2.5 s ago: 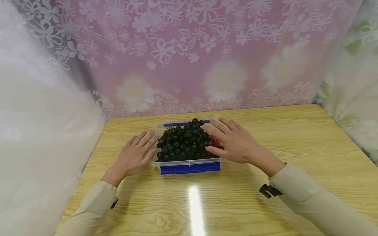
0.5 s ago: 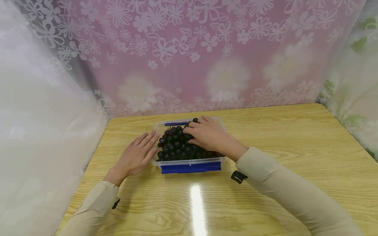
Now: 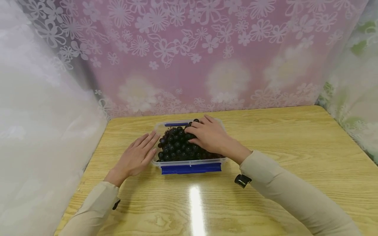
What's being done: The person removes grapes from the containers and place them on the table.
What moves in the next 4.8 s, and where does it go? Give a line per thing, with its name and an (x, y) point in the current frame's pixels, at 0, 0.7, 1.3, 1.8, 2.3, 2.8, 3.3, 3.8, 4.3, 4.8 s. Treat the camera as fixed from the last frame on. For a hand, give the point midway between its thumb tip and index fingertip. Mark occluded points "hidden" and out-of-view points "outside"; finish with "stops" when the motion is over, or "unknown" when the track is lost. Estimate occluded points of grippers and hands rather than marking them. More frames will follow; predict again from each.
large black grape bunch: (188, 142) (188, 141) (186, 139) (187, 141) (189, 141) (191, 137) (203, 122) (217, 109) (236, 105) (252, 119)
right hand: (191, 137) (192, 132) (191, 128) (193, 131) (194, 130) (197, 120) (207, 104) (224, 86) (245, 78) (263, 93)

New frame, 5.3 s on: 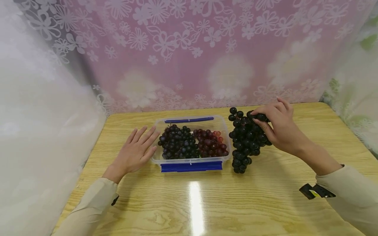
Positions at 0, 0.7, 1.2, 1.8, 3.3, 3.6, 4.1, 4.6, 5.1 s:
large black grape bunch: (247, 136) (239, 137) (238, 140) (239, 143) (245, 158) stops
right hand: (258, 117) (247, 117) (239, 119) (243, 122) (231, 128) (218, 133) (210, 142) (207, 145) (207, 147)

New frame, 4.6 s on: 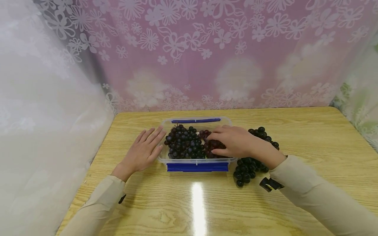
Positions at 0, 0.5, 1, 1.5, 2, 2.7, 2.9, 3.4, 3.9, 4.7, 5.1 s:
dark red grape bunch: (214, 146) (211, 145) (210, 145) (211, 144) (215, 146) (219, 138) (222, 134) (236, 121) (255, 108) (288, 112) (292, 130)
right hand: (213, 146) (214, 148) (214, 149) (215, 147) (216, 140) (221, 128) (223, 124) (236, 108) (260, 91) (294, 97) (295, 117)

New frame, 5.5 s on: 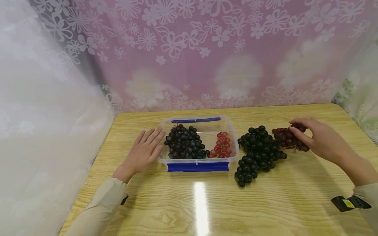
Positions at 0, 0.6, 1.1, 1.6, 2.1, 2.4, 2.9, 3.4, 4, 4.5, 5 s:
dark red grape bunch: (291, 138) (294, 149) (294, 154) (295, 154) (300, 150) stops
right hand: (294, 127) (299, 142) (297, 152) (297, 152) (299, 145) (295, 135) (280, 125) (256, 123) unknown

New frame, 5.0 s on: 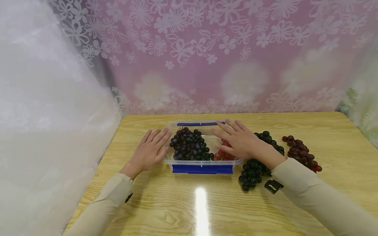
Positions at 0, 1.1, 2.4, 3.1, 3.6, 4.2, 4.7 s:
small pink-red grape bunch: (224, 152) (224, 153) (221, 150) (223, 141) (227, 131) (247, 119) (287, 115)
right hand: (219, 139) (227, 147) (222, 142) (226, 133) (232, 122) (255, 109) (296, 104)

